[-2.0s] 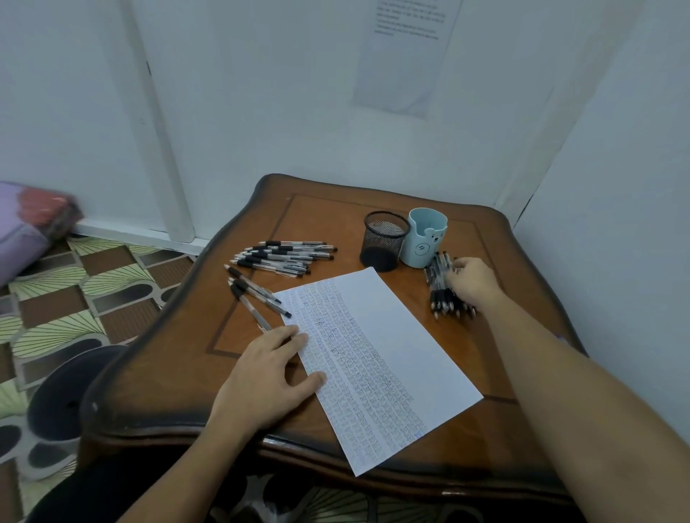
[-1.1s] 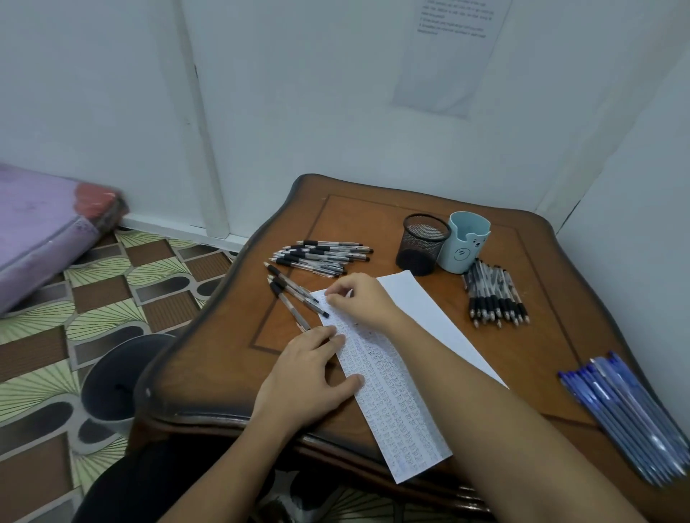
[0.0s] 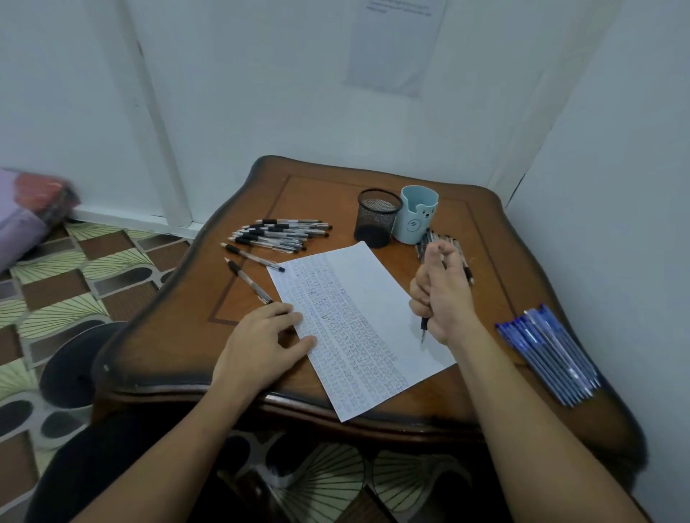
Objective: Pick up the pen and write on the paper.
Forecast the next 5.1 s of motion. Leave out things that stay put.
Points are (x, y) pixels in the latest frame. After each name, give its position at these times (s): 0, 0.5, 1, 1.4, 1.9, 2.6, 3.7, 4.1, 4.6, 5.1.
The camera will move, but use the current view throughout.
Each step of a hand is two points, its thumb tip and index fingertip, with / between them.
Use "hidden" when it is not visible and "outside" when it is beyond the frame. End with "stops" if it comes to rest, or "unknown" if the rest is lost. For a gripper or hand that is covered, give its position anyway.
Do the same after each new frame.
clear pen with black grip: (430, 302) (452, 322) (441, 335) (440, 336) (441, 335) (444, 334) (448, 333) (450, 330) (437, 326) (426, 326)
right hand: (427, 243)/(421, 252) (422, 304)/(426, 318) (402, 335)/(420, 347) (403, 342)/(426, 351) (403, 341)/(425, 349) (407, 341)/(428, 348) (411, 340)/(433, 346) (414, 334)/(434, 343) (441, 287)/(416, 290) (416, 297)/(400, 298)

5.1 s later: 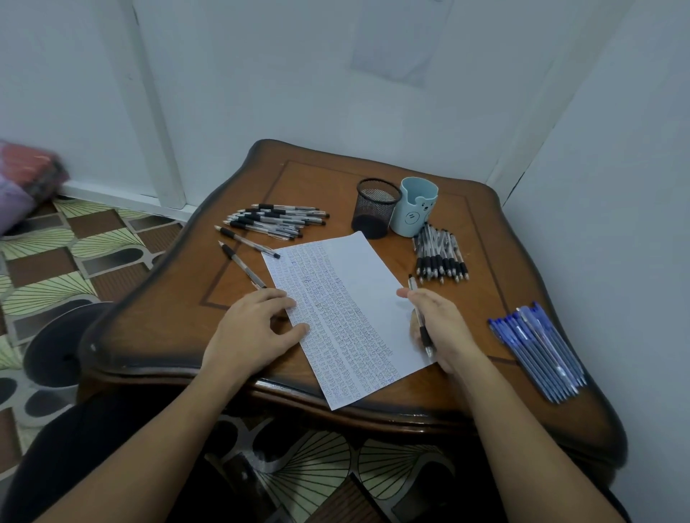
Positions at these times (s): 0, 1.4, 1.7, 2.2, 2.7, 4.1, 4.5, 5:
clear pen with black grip: (243, 265) (243, 265) (243, 265) (243, 264) (345, 256) (434, 330) stops
left hand: (310, 325)/(296, 303) (313, 341)/(297, 291) (291, 347)/(271, 322) (274, 347)/(251, 324) (284, 340)/(266, 301) (325, 353)/(306, 300) stops
right hand: (411, 289)/(395, 289) (407, 244)/(402, 237) (316, 265)/(309, 261) (257, 280)/(263, 280) (375, 228)/(367, 227) (394, 332)/(414, 345) (395, 338)/(420, 348) (398, 336)/(421, 347)

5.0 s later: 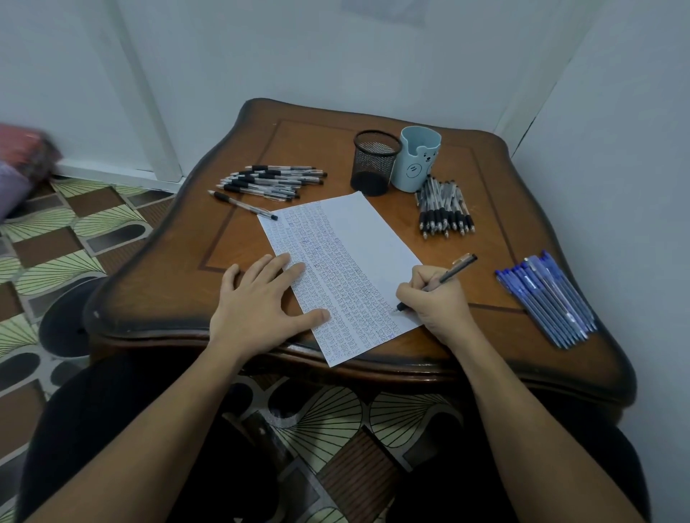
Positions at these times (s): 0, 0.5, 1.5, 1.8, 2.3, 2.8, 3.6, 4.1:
clear pen with black grip: (434, 284) (437, 283) (444, 282) (445, 282) (462, 276) (433, 272) (451, 194) (446, 201)
left hand: (328, 308)/(305, 260) (327, 308)/(306, 260) (328, 309)/(307, 259) (328, 310)/(307, 260) (328, 310)/(305, 260) (328, 310)/(302, 258) (310, 284)/(287, 236) (306, 276)/(280, 227)
right hand: (401, 291)/(425, 299) (404, 290)/(427, 299) (409, 287)/(433, 297) (410, 288)/(436, 295) (422, 273)/(441, 282) (432, 243)/(412, 255) (443, 190)/(450, 183) (448, 190)/(454, 186)

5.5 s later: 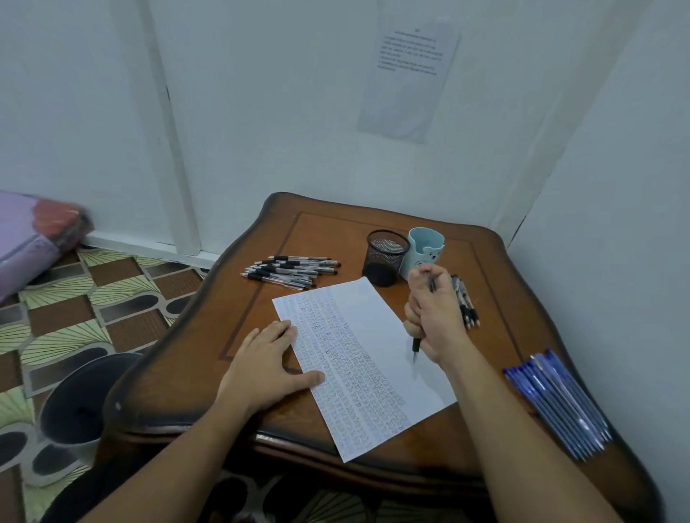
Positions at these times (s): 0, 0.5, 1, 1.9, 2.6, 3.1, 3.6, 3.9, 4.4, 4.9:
clear pen with black grip: (423, 317) (452, 346) (451, 376) (448, 374) (448, 374) (446, 375) (448, 375) (449, 373) (459, 362) (441, 360)
right hand: (409, 269)/(412, 275) (427, 320)/(423, 345) (399, 374)/(417, 382) (409, 387)/(433, 393) (410, 386)/(435, 392) (409, 386)/(432, 393) (412, 384)/(437, 393) (412, 383)/(437, 392) (452, 334)/(432, 355) (438, 336)/(427, 348)

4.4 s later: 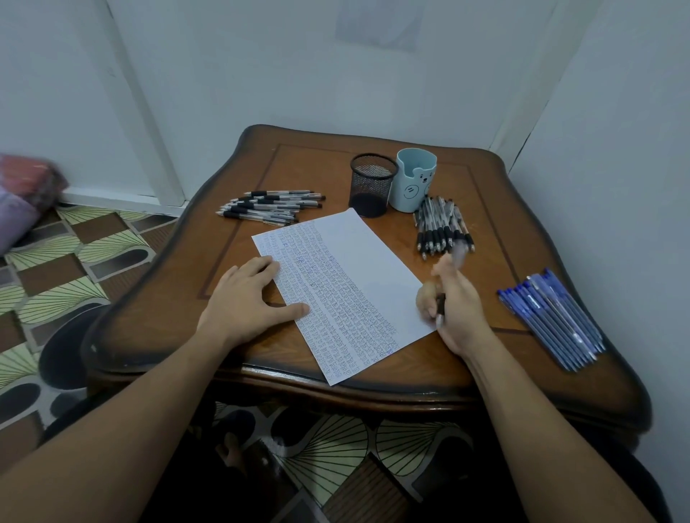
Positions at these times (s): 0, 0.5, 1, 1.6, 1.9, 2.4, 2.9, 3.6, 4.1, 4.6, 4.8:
clear pen with black grip: (448, 284) (430, 283) (446, 224) (438, 223) hidden hidden hidden hidden hidden hidden hidden
clear pen with black grip: hidden hidden hidden (246, 211) (246, 211) (245, 214) (367, 212) (436, 280) (437, 300) stops
right hand: (442, 256)/(420, 278) (426, 259)/(415, 272) (439, 214)/(440, 212) (436, 210)/(440, 203) (367, 216)/(361, 215) (279, 222)/(280, 224) (383, 178)/(374, 170) (416, 255)/(412, 277) (395, 304)/(422, 316) (401, 309)/(425, 317) (406, 310)/(430, 314)

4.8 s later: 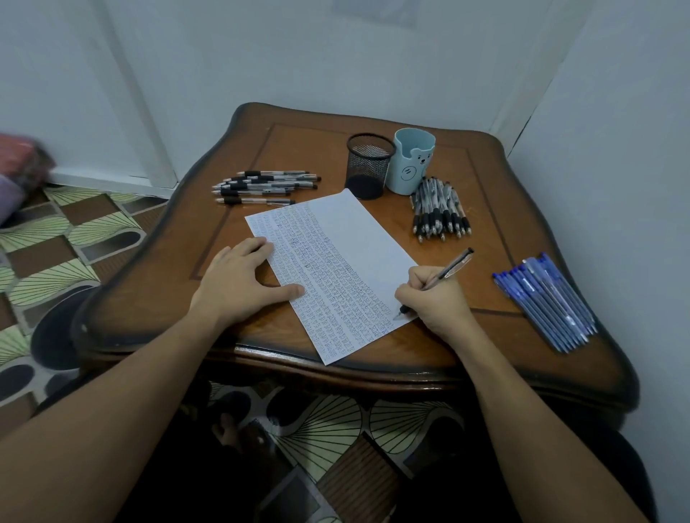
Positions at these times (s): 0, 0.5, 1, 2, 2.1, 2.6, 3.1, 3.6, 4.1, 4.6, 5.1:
clear pen with black grip: (436, 281) (435, 282) (437, 281) (436, 280) (440, 279) (433, 268) (419, 257) (442, 190) (439, 197) hidden hidden
clear pen with black grip: (254, 201) (254, 201) (254, 201) (254, 201) (254, 201) (254, 201) (254, 201) (254, 201) (254, 201) (255, 200) (331, 182)
right hand: (401, 293)/(425, 296) (400, 291)/(425, 296) (400, 291)/(425, 295) (401, 291)/(426, 296) (404, 287)/(428, 294) (441, 236)/(412, 247) (416, 249)/(403, 243) (438, 186)/(447, 182) (439, 184)/(442, 175) (281, 196)/(278, 191) (340, 157)/(340, 156)

